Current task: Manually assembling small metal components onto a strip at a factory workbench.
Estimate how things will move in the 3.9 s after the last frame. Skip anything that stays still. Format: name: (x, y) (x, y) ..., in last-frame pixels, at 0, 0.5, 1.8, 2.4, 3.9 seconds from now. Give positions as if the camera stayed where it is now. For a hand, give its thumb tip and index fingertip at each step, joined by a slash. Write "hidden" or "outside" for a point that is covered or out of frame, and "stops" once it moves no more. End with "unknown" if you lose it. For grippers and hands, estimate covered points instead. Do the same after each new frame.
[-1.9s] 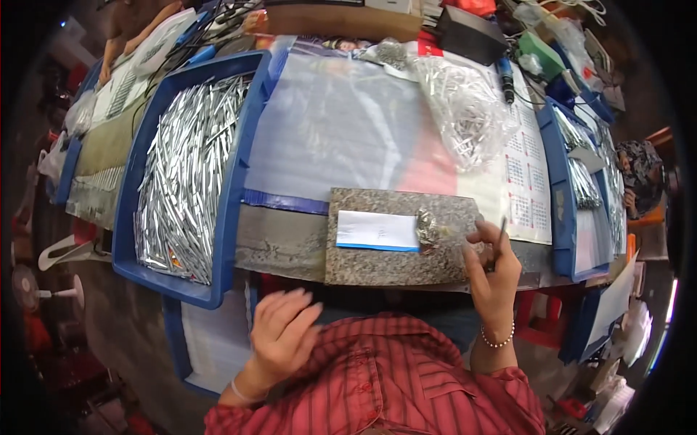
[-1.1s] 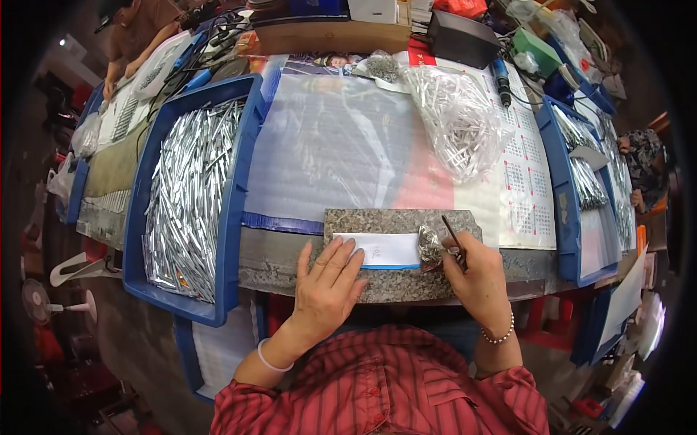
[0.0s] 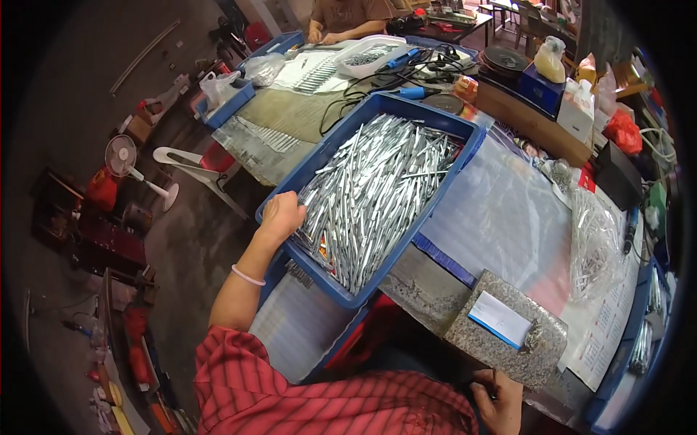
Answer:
single silver metal strip: (493, 377) (470, 385) (446, 397) (436, 391) (445, 393)
bunch of silver metal strips: hidden hidden (304, 201) (311, 155) (508, 199)
left hand: (302, 208)/(292, 206) (310, 212)/(299, 204) (312, 209)/(301, 197) (311, 168)/(307, 164) (499, 216)/(493, 196)
right hand: (480, 385)/(481, 374) (464, 394)/(466, 380) (443, 409)/(448, 396) (437, 404)/(441, 392) (448, 408)/(453, 395)

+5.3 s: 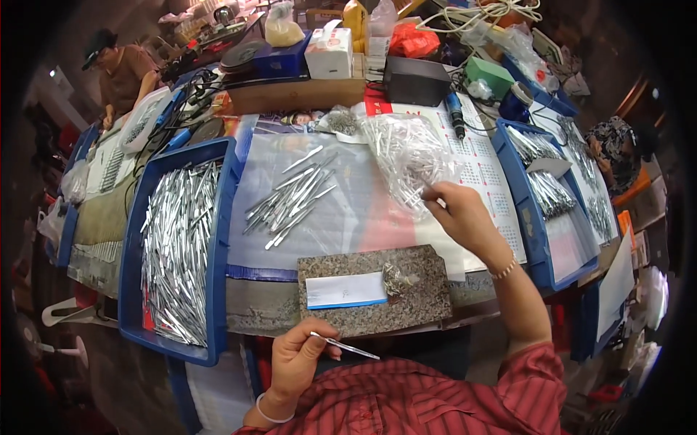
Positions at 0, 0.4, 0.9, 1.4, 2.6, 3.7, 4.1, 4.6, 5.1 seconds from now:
single silver metal strip: (344, 346) (340, 353) (365, 341) (367, 353) (338, 358) (322, 305) (321, 306) (325, 305) (314, 305)
small white plastic insert: hidden (398, 187) (375, 347) (374, 350) (341, 357) hidden hidden hidden hidden
small hammer with thin dark handle: hidden hidden (445, 334) (431, 366) (374, 390) (387, 297) (368, 292) (372, 302) (371, 296)
left hand: (318, 339)/(330, 333) (317, 346)/(327, 338) (350, 333)/(363, 325) (344, 342)/(358, 335) (331, 359)/(337, 370) (294, 313)/(298, 321) (296, 315)/(302, 319) (300, 314)/(303, 319) (295, 316)/(296, 317)
right hand: (430, 207)/(429, 202) (424, 196)/(423, 192) (400, 350)/(402, 344) (395, 358)/(391, 351) (372, 361)/(354, 353) (368, 294)/(354, 295) (361, 291)/(344, 283) (347, 307)/(347, 288) (335, 306)/(338, 296)

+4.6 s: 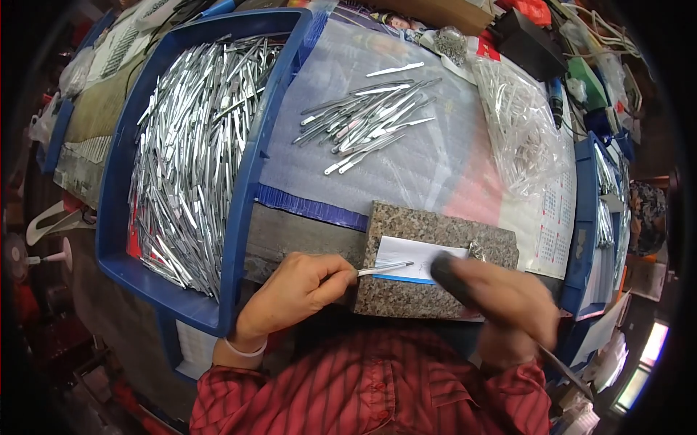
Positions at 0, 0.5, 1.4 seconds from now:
small hammer with thin dark handle: (510, 324) (460, 285) (471, 308)
left hand: (350, 275)/(349, 278) (344, 276)/(341, 275) (384, 278)/(399, 256)
right hand: (472, 320)/(473, 289) (415, 285)/(417, 270) (420, 287)/(427, 271)

